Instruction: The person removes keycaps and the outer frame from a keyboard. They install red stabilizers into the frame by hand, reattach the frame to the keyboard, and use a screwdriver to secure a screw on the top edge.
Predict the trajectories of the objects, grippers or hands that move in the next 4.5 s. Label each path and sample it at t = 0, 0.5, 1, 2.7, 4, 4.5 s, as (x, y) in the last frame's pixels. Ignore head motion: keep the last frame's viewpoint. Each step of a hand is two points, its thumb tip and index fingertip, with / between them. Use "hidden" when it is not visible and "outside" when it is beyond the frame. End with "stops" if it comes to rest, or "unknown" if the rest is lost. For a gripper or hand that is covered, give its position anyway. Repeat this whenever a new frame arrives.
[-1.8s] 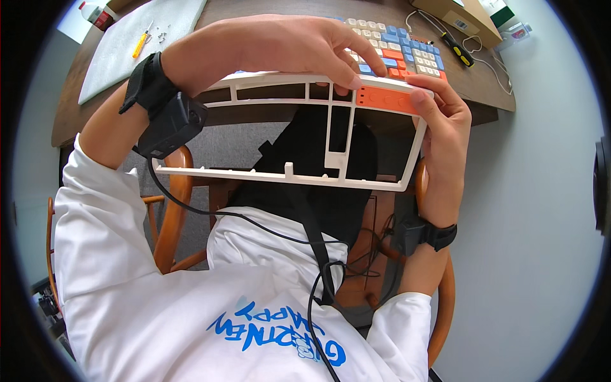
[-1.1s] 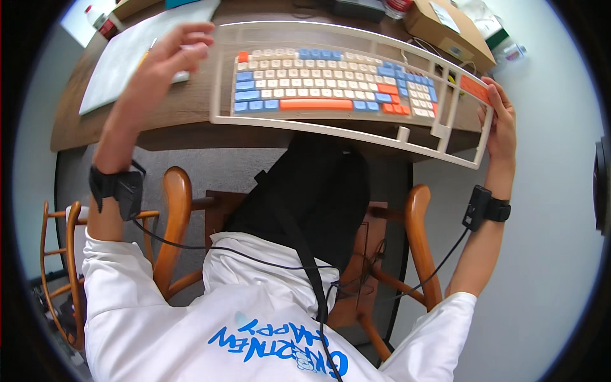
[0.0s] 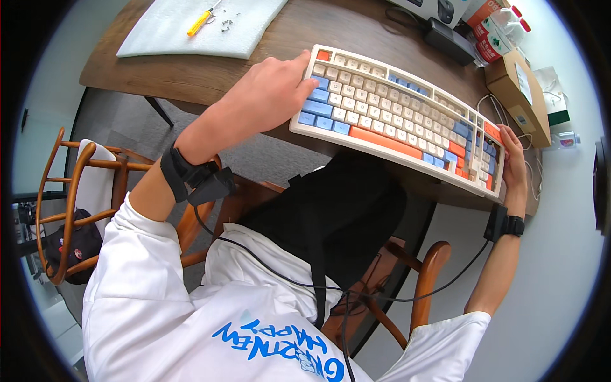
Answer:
white keyboard top frame: (403, 113) (396, 118) (397, 120) (395, 102) (398, 106) (388, 104)
keyboard with cream, blue and orange keys: (401, 115) (397, 120) (399, 123) (399, 105) (399, 106) (388, 104)
left hand: (310, 81)/(308, 50) (301, 82)/(296, 57) (301, 79)/(295, 52) (287, 69)/(319, 43) (436, 171)/(476, 131) (439, 172)/(472, 131)
right hand: (502, 127)/(496, 124) (497, 129)/(490, 127) (492, 129)/(486, 126) (488, 138)/(479, 133) (491, 168)/(493, 150) (492, 162)/(494, 149)

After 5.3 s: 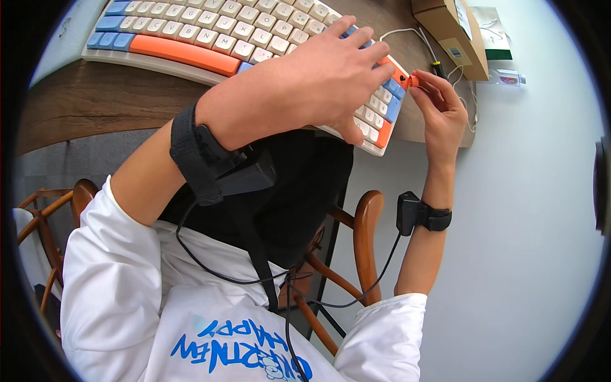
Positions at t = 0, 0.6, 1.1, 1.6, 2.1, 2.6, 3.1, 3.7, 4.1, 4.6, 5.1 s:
white keyboard top frame: (258, 40) (258, 40) (258, 40) (258, 40) (258, 40) (258, 40) (258, 40) (258, 40) (258, 40) (258, 40) (256, 18)
keyboard with cream, blue and orange keys: (258, 40) (258, 40) (258, 40) (258, 40) (258, 40) (258, 40) (258, 40) (258, 40) (258, 40) (258, 40) (256, 18)
small orange knob: (412, 81) (408, 80) (399, 84) (397, 75) (403, 79) (396, 78) (405, 77) (401, 78) (401, 75) (401, 75) (410, 81)
right hand: (414, 89)/(417, 73) (410, 87)/(415, 72) (408, 88)/(406, 81) (408, 83)/(408, 77) (407, 85)/(409, 73) (402, 74)/(415, 86) (412, 74)/(405, 79) (406, 72)/(397, 77) (406, 71)/(398, 76) (403, 68)/(393, 66) (399, 82)/(388, 69)

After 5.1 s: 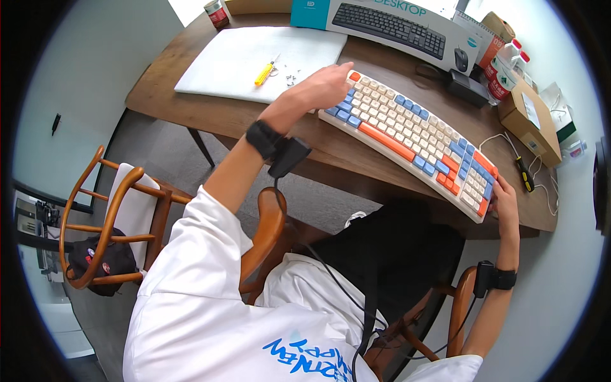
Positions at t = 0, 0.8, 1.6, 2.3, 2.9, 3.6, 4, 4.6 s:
white keyboard top frame: (417, 134) (414, 138) (432, 125) (413, 162) (421, 151) (427, 127) stops
keyboard with cream, blue and orange keys: (417, 134) (414, 138) (431, 127) (420, 146) (424, 143) (426, 129) stops
small orange knob: (495, 173) (497, 169) (508, 183) hidden hidden hidden hidden hidden
left hand: (350, 84)/(349, 64) (331, 81)/(341, 72) (319, 81)/(338, 62) (307, 125)/(327, 120) (309, 114)/(326, 100) (303, 85)/(310, 61) (419, 110)/(438, 82) (488, 136)/(489, 127)
right hand: (492, 177)/(486, 169) (495, 180)/(492, 170) (503, 180)/(510, 165) (492, 196)/(497, 185) (492, 193)/(503, 172) (503, 159)/(507, 141) stops

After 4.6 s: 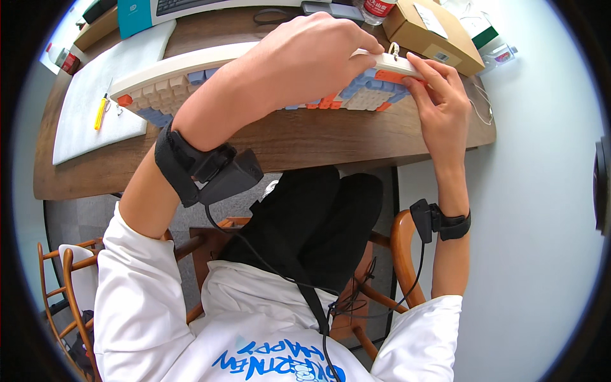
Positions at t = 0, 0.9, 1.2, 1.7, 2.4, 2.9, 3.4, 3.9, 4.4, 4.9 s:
white keyboard top frame: (272, 78) (268, 73) (269, 72) (272, 72) (263, 117) (264, 84) (263, 91) (261, 94) (262, 93) (257, 91)
keyboard with cream, blue and orange keys: (272, 80) (268, 75) (269, 75) (272, 75) (263, 119) (264, 87) (263, 91) (261, 94) (262, 93) (257, 91)
small orange knob: hidden (415, 73) (412, 69) (410, 84) (408, 100) hidden hidden hidden hidden hidden
white keyboard cable: (479, 107) (479, 107) (479, 107) (479, 107) (479, 107) (479, 107) (479, 107) (384, 60) (440, 95) (429, 94)
left hand: (371, 60)/(372, 47) (366, 49)/(369, 39) (361, 47)/(363, 38) (363, 46)/(366, 36) (331, 84)/(318, 62) (341, 77)/(348, 47) (345, 64)/(353, 49) stops
right hand: (407, 80)/(411, 56) (410, 74)/(422, 59) (410, 74)/(418, 72) (414, 86)/(419, 83) (408, 101)/(408, 91) (394, 89)/(409, 61) (395, 95)/(411, 76) (388, 54)/(383, 53) (389, 64)/(388, 63) (392, 63)/(398, 66)

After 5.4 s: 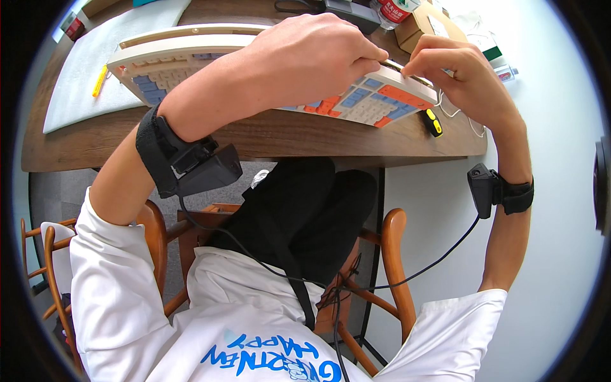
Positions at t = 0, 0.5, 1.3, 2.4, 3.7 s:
white keyboard cable: (443, 105) (446, 109) (440, 108) (438, 90) (449, 110)
left hand: (366, 64)/(371, 55) (368, 67)/(374, 57) (367, 73)/(377, 57) (353, 72)/(357, 58) (371, 83)/(374, 73)
right hand: (413, 72)/(408, 73) (406, 73)/(406, 67) (407, 78)/(409, 70) (406, 95)/(410, 80) (420, 84)/(422, 80)

